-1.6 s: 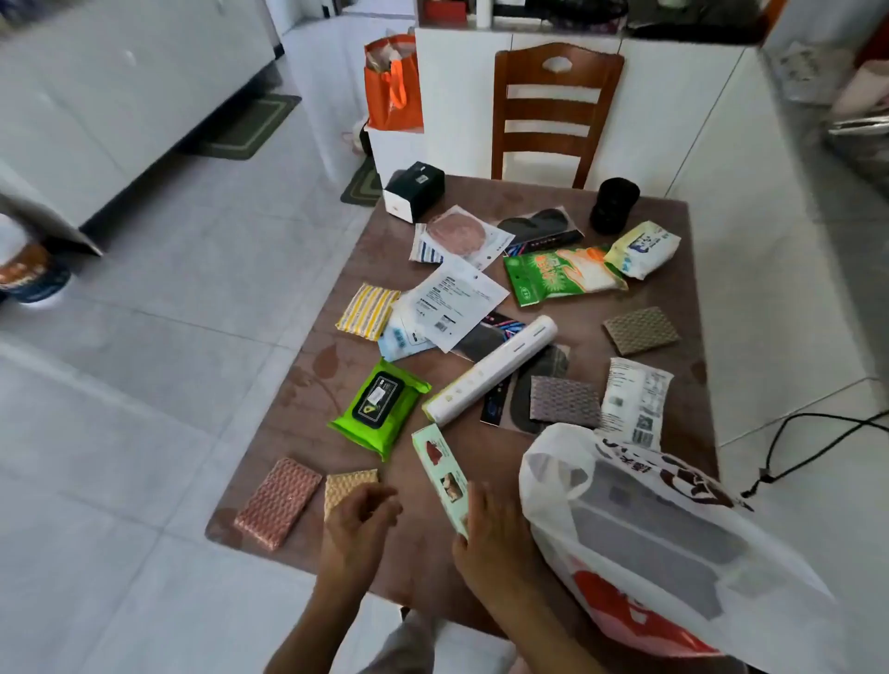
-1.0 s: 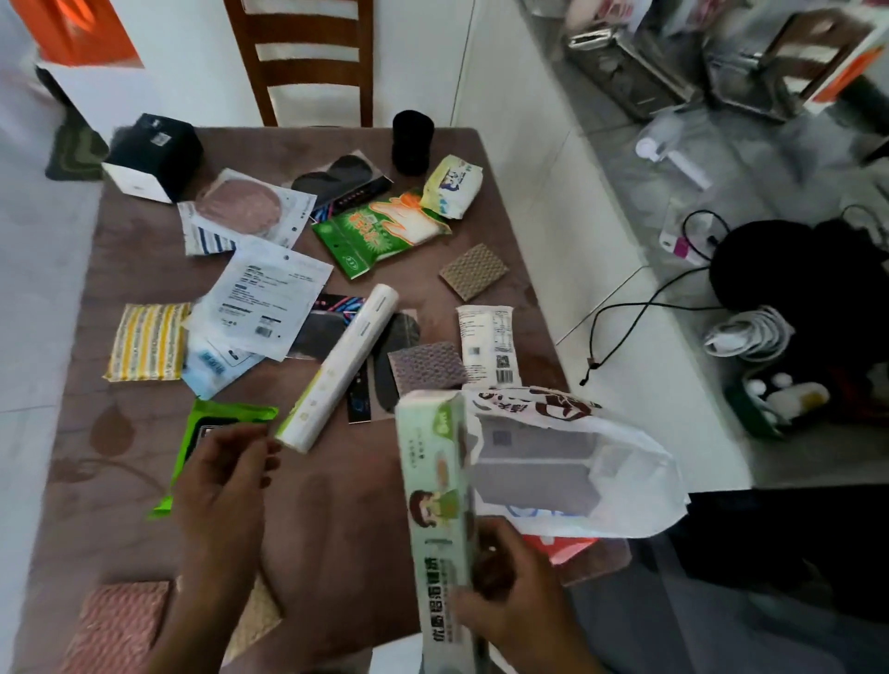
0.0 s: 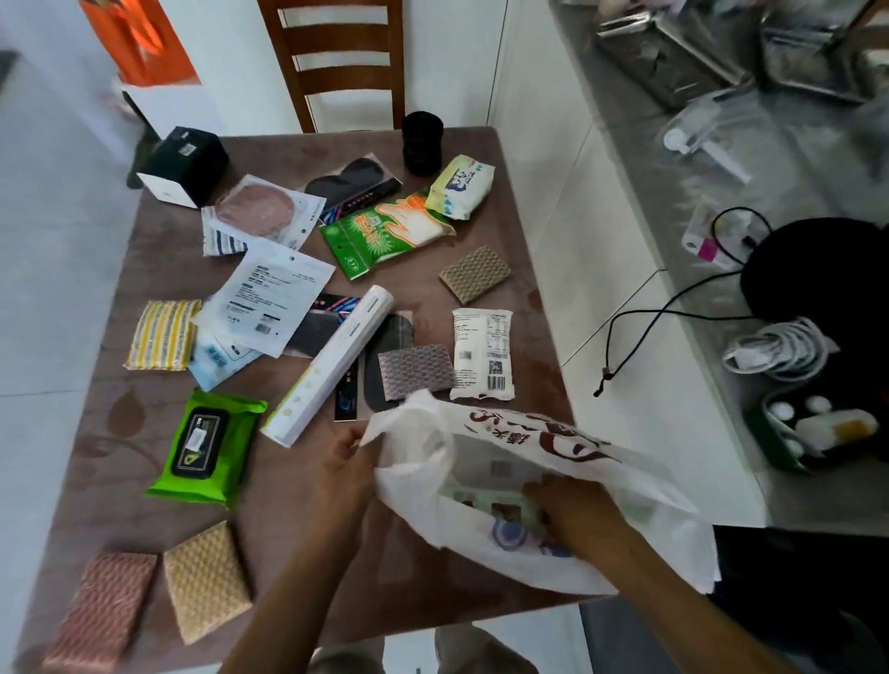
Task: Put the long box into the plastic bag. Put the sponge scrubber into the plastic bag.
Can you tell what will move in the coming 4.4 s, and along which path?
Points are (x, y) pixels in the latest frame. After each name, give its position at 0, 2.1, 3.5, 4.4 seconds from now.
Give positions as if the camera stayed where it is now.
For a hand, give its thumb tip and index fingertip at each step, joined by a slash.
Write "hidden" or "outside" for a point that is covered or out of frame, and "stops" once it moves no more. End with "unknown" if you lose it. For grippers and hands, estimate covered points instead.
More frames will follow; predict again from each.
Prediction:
white plastic shopping bag: (535, 493) (517, 508) (512, 550) (512, 550)
long pale green box: (507, 500) (490, 510) stops
long white roll with yellow-green end: (328, 366) (487, 435) hidden hidden
gold sponge scrubber: (207, 581) (207, 581) (207, 581) (489, 420)
left hand: (379, 430)/(390, 427) (376, 435)/(392, 437) (273, 511)/(274, 501) (482, 453)/(486, 409)
right hand: (536, 512)/(530, 498) (510, 470)/(515, 422) (313, 554)/(375, 484) (481, 455)/(492, 398)

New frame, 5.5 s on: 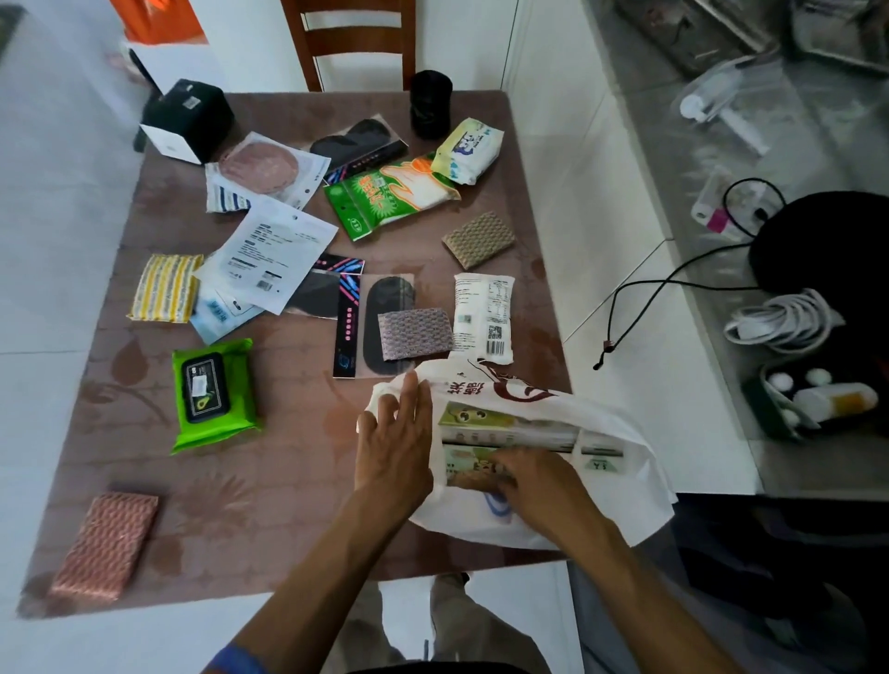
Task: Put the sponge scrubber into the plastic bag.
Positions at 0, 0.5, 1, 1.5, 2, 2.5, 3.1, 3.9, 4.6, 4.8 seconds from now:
white plastic shopping bag: (521, 452) (490, 465) (490, 465) (490, 465) (485, 448) (503, 471) (511, 469) (498, 460) (516, 468) (499, 464)
gold sponge scrubber: (475, 481) (493, 492) (493, 492) (493, 492) (493, 492) (493, 492) (493, 492) (493, 492) hidden hidden
pink sponge scrubber: (106, 545) (106, 545) (107, 517) (325, 350) (568, 452) (567, 488) (553, 492) stops
silver-purple sponge scrubber: (415, 333) (415, 333) (415, 333) (415, 333) (415, 333) (415, 333) (415, 333) (460, 284) (475, 485) (487, 488)
left hand: (426, 463)/(422, 381) (270, 450)/(271, 422) (137, 508)/(119, 510) (336, 359)/(330, 318) (505, 488)/(515, 460) (496, 487)/(490, 471) (464, 364)/(462, 363) (428, 461)/(437, 419) (401, 432)/(407, 413) (395, 410)/(405, 397)
right hand: (491, 474)/(488, 460) (263, 445)/(258, 413) (203, 475)/(204, 463) (365, 381)/(371, 326) (601, 469)/(587, 456) (598, 472)/(591, 474) (485, 367)/(478, 347) (485, 296)/(489, 301) (494, 478)/(489, 459) (479, 442)/(482, 427)

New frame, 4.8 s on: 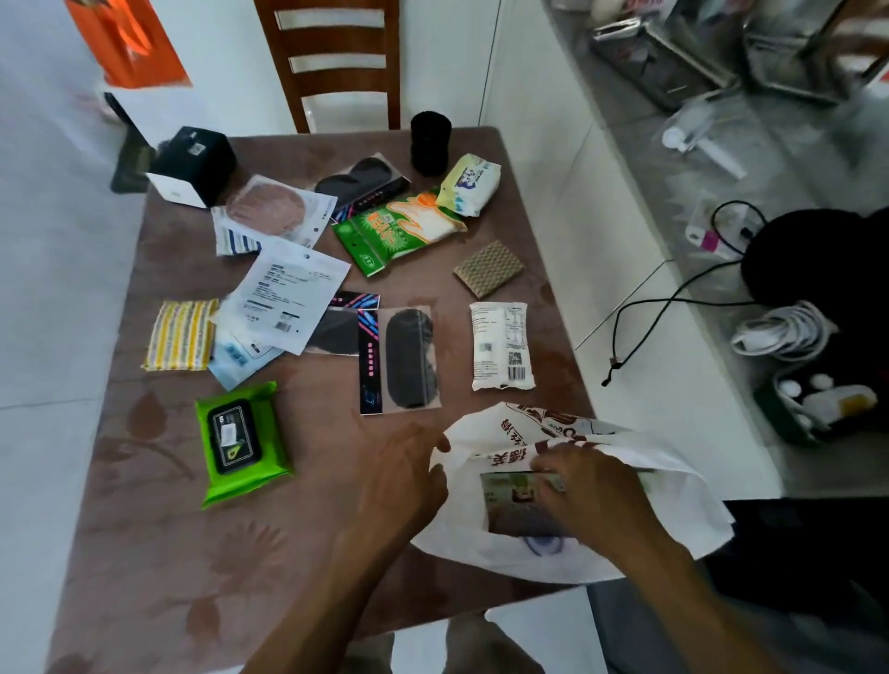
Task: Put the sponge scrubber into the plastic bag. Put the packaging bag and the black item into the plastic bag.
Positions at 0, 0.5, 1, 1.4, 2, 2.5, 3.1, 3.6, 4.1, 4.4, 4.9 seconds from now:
white plastic shopping bag: (556, 493) (527, 483) (538, 486) (544, 505) (553, 511) (578, 492) (529, 478) (518, 480) (585, 494) (575, 498) (565, 485)
white printed packet: (501, 346) (499, 343) (499, 343) (598, 406) (586, 463) (509, 474) (524, 484) stops
black eye mask in clear wrapper: (399, 359) (399, 359) (399, 359) (399, 359) (399, 359) (399, 359) (397, 358) (387, 351) (586, 440) (555, 452) (568, 426)
left hand: (445, 448)/(452, 434) (430, 431)/(446, 425) (444, 463)/(449, 464) (467, 486)/(457, 445) (470, 452)/(464, 403) (477, 449)/(480, 395) (445, 454)/(445, 411) (449, 467)/(450, 420) (479, 446)/(478, 388) (477, 451)/(485, 388) (497, 432)/(496, 375)
right hand: (532, 473)/(530, 457) (497, 346)/(514, 346) (500, 347)/(498, 341) (598, 440)/(582, 393) (581, 460)/(579, 423) (516, 455)/(495, 424) (424, 369)/(435, 362) (411, 369)/(414, 357) (624, 475)/(620, 467) (595, 457)/(579, 416) (645, 468)/(630, 418)

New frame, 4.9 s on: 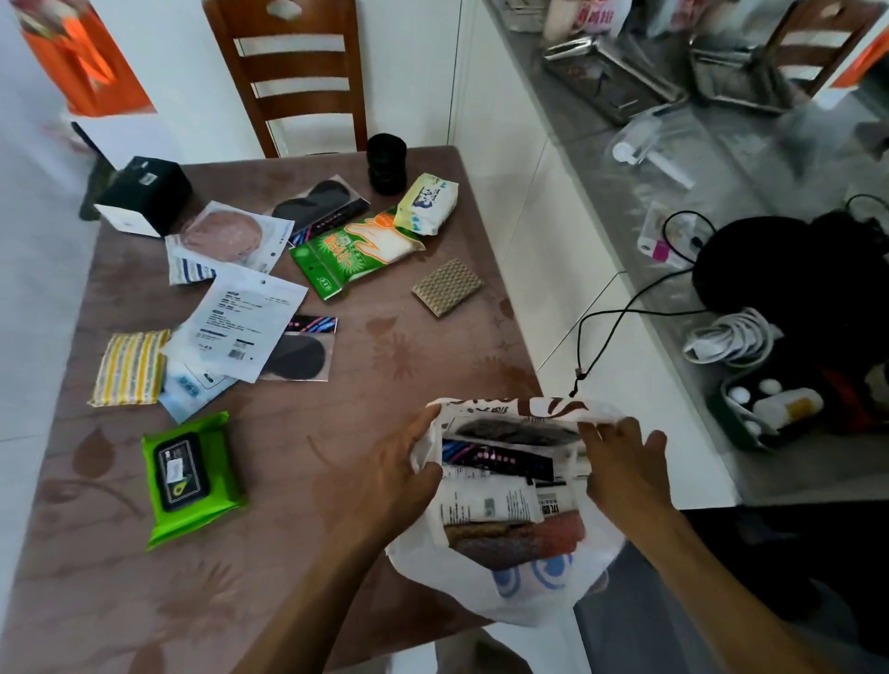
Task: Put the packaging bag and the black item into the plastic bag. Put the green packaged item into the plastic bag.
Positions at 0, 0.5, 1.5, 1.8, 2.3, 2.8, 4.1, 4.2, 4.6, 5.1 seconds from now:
white plastic shopping bag: (507, 507) (522, 497) (464, 521) (464, 521) (464, 521) (525, 520) (485, 494) (488, 495) (450, 489) (446, 475)
black eye mask in clear wrapper: (507, 447) (493, 426) (485, 491) stops
green wet wipes pack with black lid: (192, 478) (192, 478) (193, 466) (200, 458) (315, 392) (560, 509) (391, 486) stops
left hand: (436, 457)/(435, 398) (440, 446)/(430, 380) (215, 488)/(172, 456) (242, 488)/(168, 446) (326, 456)/(294, 341) (477, 507)/(439, 428) (369, 454)/(394, 460) (373, 457)/(400, 463) (301, 459)/(336, 461) (368, 474)/(359, 443)
right hand: (597, 483)/(582, 432) (560, 444)/(543, 419) (333, 467)/(318, 460) (372, 493)/(369, 480) (423, 483)/(445, 437) (564, 534)/(545, 480) (578, 432)/(599, 382) (582, 436)/(589, 413) (571, 368)/(563, 378) (408, 484)/(405, 456)

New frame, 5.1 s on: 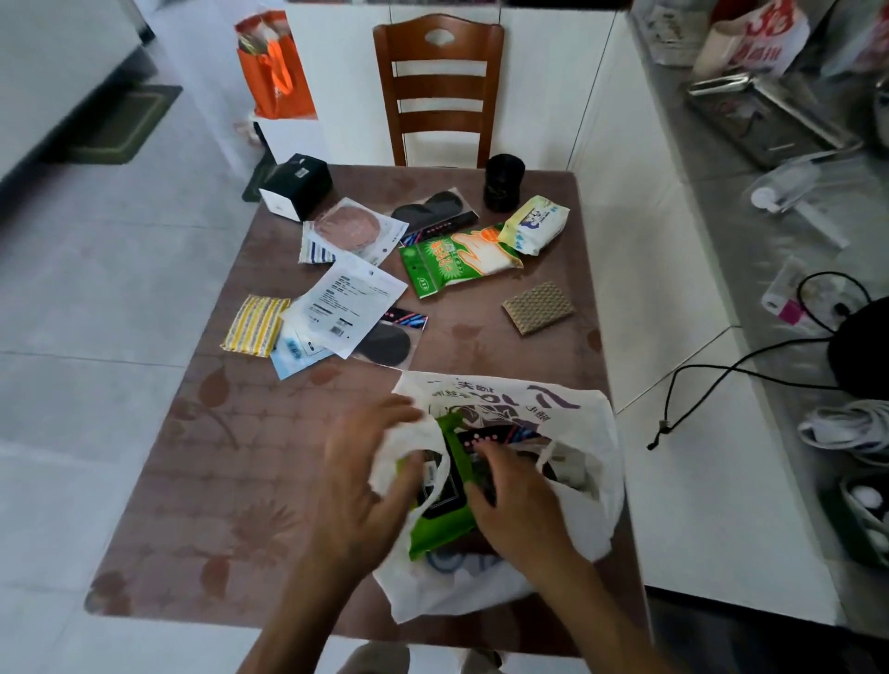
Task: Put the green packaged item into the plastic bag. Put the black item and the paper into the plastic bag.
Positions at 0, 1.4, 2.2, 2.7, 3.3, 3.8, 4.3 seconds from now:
white plastic shopping bag: (500, 486) (474, 495) stops
black eye mask in clear wrapper: (389, 339) (393, 300) (389, 331) (496, 483) (509, 425) hidden hidden
white pouch with green leaf-shaped item: (346, 304) (351, 281) (390, 309) (697, 416) (481, 520) (472, 491) (472, 491)
left hand: (432, 457)/(430, 428) (372, 316)/(370, 313) (344, 321)/(362, 320) (491, 473)/(475, 424) (381, 524)/(390, 443) (410, 514)/(400, 475) (356, 449)/(375, 448)
right hand: (464, 482)/(466, 456) (461, 321)/(457, 313) (509, 370)/(516, 350) (722, 435)/(766, 425) (503, 461)/(504, 435) (542, 491)/(544, 464) (538, 465)/(529, 446)

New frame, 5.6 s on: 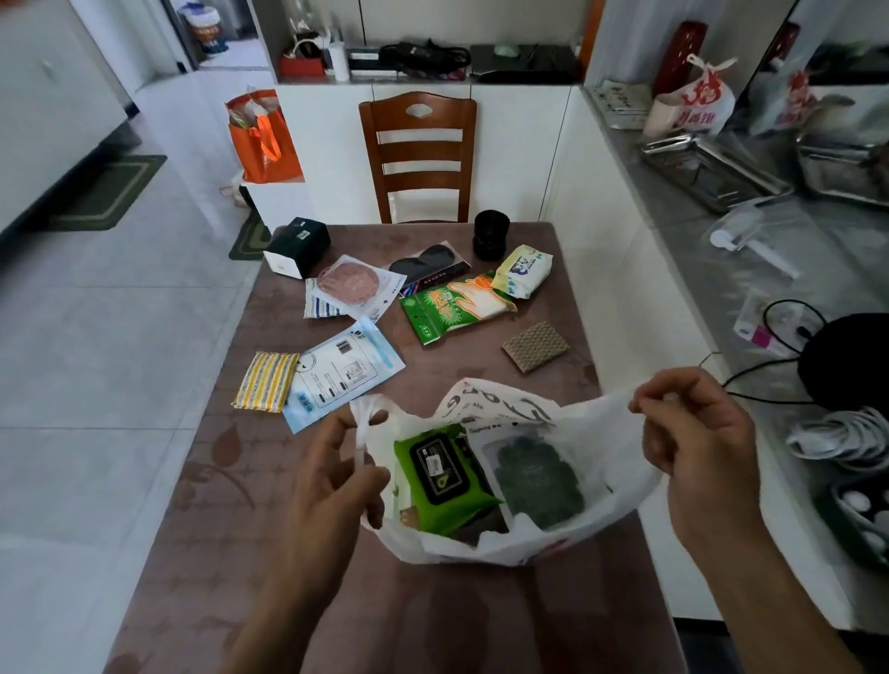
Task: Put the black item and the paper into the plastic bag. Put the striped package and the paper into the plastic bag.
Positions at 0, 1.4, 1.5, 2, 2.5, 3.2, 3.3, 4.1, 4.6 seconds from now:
white plastic shopping bag: (497, 475) (510, 496) stops
yellow striped sponge: (265, 381) (265, 381) (265, 381) (278, 367) (316, 378) (403, 305) (369, 287) (458, 421) (550, 488)
light blue flat pouch: (340, 372) (340, 372) (340, 372) (340, 372) (347, 373) (523, 253) (601, 243) (511, 501) (527, 466)
left hand: (391, 463)/(391, 422) (318, 412)/(299, 365) (319, 414)/(302, 366) (286, 384)/(283, 357) (331, 379)/(309, 377) (401, 313)/(404, 294) (382, 301)/(383, 278) (456, 441)/(454, 404) (518, 493)/(498, 443)
right hand: (630, 414)/(629, 409) (365, 388)/(371, 354) (359, 390)/(368, 356) (354, 394)/(363, 363) (373, 382)/(379, 361) (488, 312)/(504, 268) (556, 309)/(580, 264) (529, 447)/(515, 407) (601, 421)/(599, 373)

